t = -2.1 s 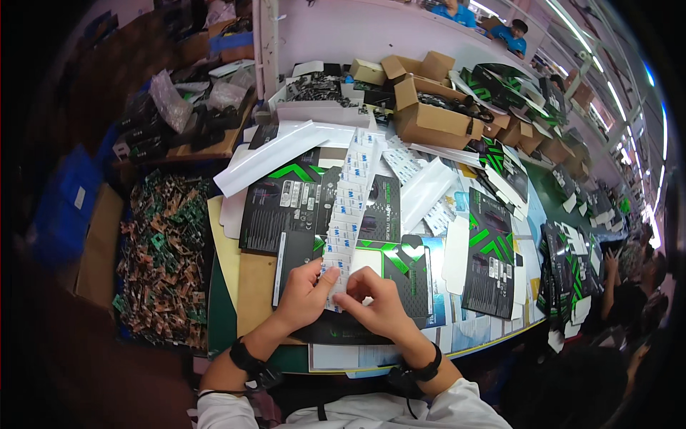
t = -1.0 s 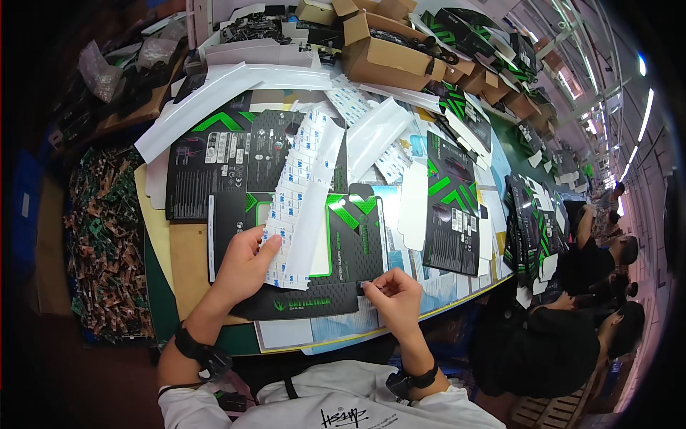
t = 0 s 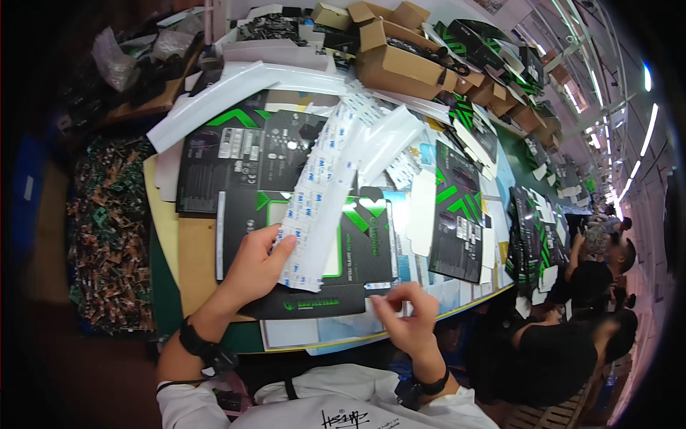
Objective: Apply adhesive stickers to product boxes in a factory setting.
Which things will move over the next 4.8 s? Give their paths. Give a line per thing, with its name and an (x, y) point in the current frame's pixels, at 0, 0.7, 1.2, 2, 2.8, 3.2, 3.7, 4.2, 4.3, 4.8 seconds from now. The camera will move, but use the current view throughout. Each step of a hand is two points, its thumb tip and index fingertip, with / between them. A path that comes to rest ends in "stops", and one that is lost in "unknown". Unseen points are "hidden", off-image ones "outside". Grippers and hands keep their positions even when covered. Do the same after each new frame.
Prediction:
white 3M sticker sheet: (323, 201) (311, 194) (292, 184) (294, 191) (308, 171) (307, 175) (295, 160) (277, 172) (282, 180) (284, 181)
small adhesive strip: hidden (318, 275) (368, 198) (368, 199) (377, 201) (377, 201) hidden hidden hidden hidden
small adhesive strip: hidden hidden hidden hidden hidden hidden (298, 281) (293, 290) (267, 307) (267, 307)
left hand: (293, 239)/(299, 239) (292, 232)/(309, 233) (274, 223)/(285, 219) (277, 226)/(287, 223) (282, 224)/(292, 219) (284, 225)/(293, 219) (278, 222)/(295, 221) (261, 202)/(268, 208) (264, 204)/(269, 211) (267, 204)/(266, 212)
right hand: (374, 297)/(390, 299) (324, 281)/(324, 272) (370, 197)/(380, 200) (367, 198)/(382, 199) (331, 253)/(341, 247) (323, 268)/(338, 259) (300, 285)/(302, 273) (297, 292)/(304, 289) (278, 304)/(283, 301) (268, 311)/(272, 302)

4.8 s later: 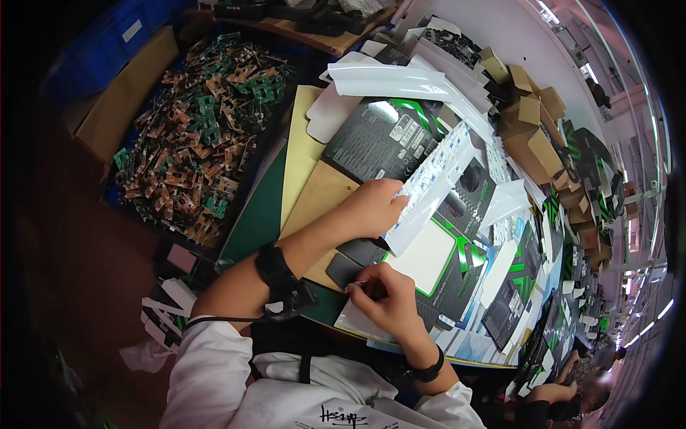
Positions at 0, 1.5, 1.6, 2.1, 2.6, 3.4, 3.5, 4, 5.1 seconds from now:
white 3M sticker sheet: (429, 188) (355, 64) (360, 69) (359, 33) (457, 186) (366, 304) (367, 302) (382, 301) (364, 299)
flat black-green mouse box: (423, 247) (546, 273) (549, 269) (405, 233) stops
flat black-green mouse box: hidden (498, 250) (492, 247) (409, 191) stops
small adhesive strip: hidden hidden hidden hidden hidden hidden hidden (432, 265) (442, 289)
left hand: (405, 197)/(395, 201) (341, 105)/(353, 105) (342, 108)/(353, 109) (354, 138)/(358, 100) (373, 212)/(379, 200) (421, 267)/(422, 261) (418, 265)/(419, 257) (414, 269)/(416, 264) (404, 259)/(407, 252)
right hand: (353, 288)/(364, 283) (495, 371)/(521, 347) (516, 373)/(529, 346) (418, 350)/(398, 353) (435, 310)/(471, 274) (429, 266)/(442, 266) (430, 262)/(437, 260) (432, 268)/(433, 255) (441, 289)/(447, 284)

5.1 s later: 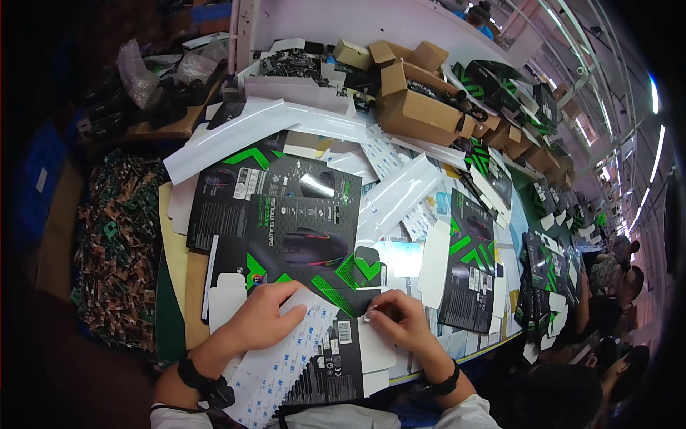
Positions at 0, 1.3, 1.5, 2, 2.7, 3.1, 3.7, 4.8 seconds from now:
white 3M sticker sheet: (281, 359) (281, 359) (279, 362) (294, 352) (259, 347) (287, 342) (281, 369) (282, 355)
flat black-green mouse box: (308, 290) (308, 290) (308, 290) (315, 293) (469, 262) stops
small adhesive strip: (370, 314) (360, 298) (358, 296) (370, 298) hidden hidden hidden hidden
small adhesive strip: hidden hidden hidden hidden hidden hidden (317, 323) (362, 344)
left hand: (304, 308)/(308, 298) (304, 306)/(306, 295) (305, 303)/(307, 291) (317, 285)/(313, 278) (277, 270)/(288, 262) (298, 279)/(306, 276) (311, 312)/(320, 312) (296, 297)/(294, 302)
right hand: (372, 314)/(376, 306) (369, 277)/(379, 252) (371, 326)/(385, 297) (358, 360)/(388, 320) (511, 303)/(525, 284) (398, 313)/(414, 295) (330, 330)/(326, 316) (361, 345)/(364, 348)

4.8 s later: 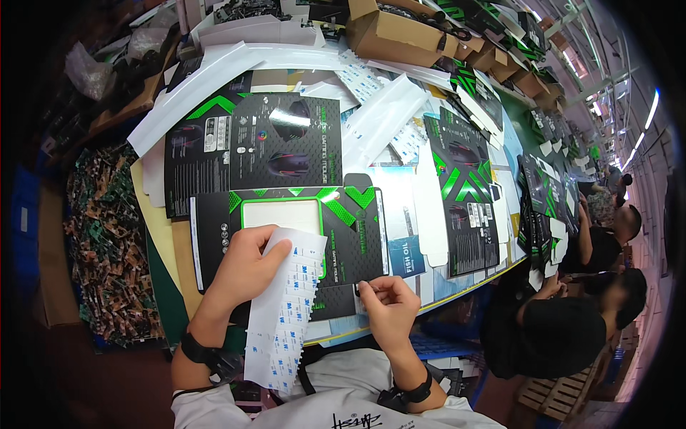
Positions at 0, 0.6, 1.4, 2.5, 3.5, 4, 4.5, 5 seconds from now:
white 3M sticker sheet: (284, 309) (286, 309) (290, 311) (294, 318) (283, 303) (284, 304) (279, 302) (292, 284)
flat black-green mouse box: (289, 209) (289, 209) (289, 209) (289, 209) (289, 209) (289, 209) (289, 209) (320, 208)
small adhesive strip: (364, 284) (362, 284) (372, 287) (372, 287) (372, 287) (372, 287) (372, 287) (401, 287)
small adhesive strip: hidden hidden hidden (311, 249) (352, 180) (352, 181) (354, 180) hidden
left hand: (288, 244)/(287, 249) (288, 242)/(288, 247) (294, 245)/(296, 250) (300, 244)/(310, 235) (275, 235)/(276, 226) (275, 235)/(276, 227) (272, 231)/(273, 222) (275, 210)/(277, 200)
right hand: (364, 284)/(368, 287) (363, 285)/(372, 288) (420, 269)/(432, 267) (324, 256)/(321, 249) (354, 183)/(366, 185) (352, 185)/(367, 185) (399, 200)/(417, 199) (419, 224)/(431, 198)

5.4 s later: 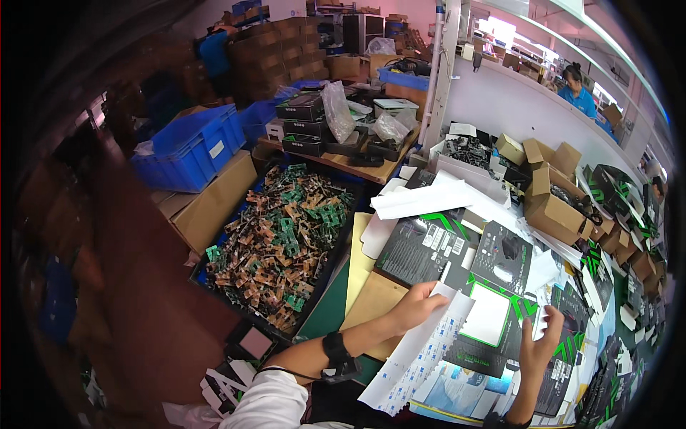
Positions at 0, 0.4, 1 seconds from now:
white 3M sticker sheet: (420, 350) (418, 369) (411, 367)
left hand: (446, 298)/(454, 296) (456, 319)/(460, 325) (456, 316)/(461, 321)
right hand: (526, 326)/(538, 314) (453, 331)/(462, 333) (463, 339)/(468, 334)

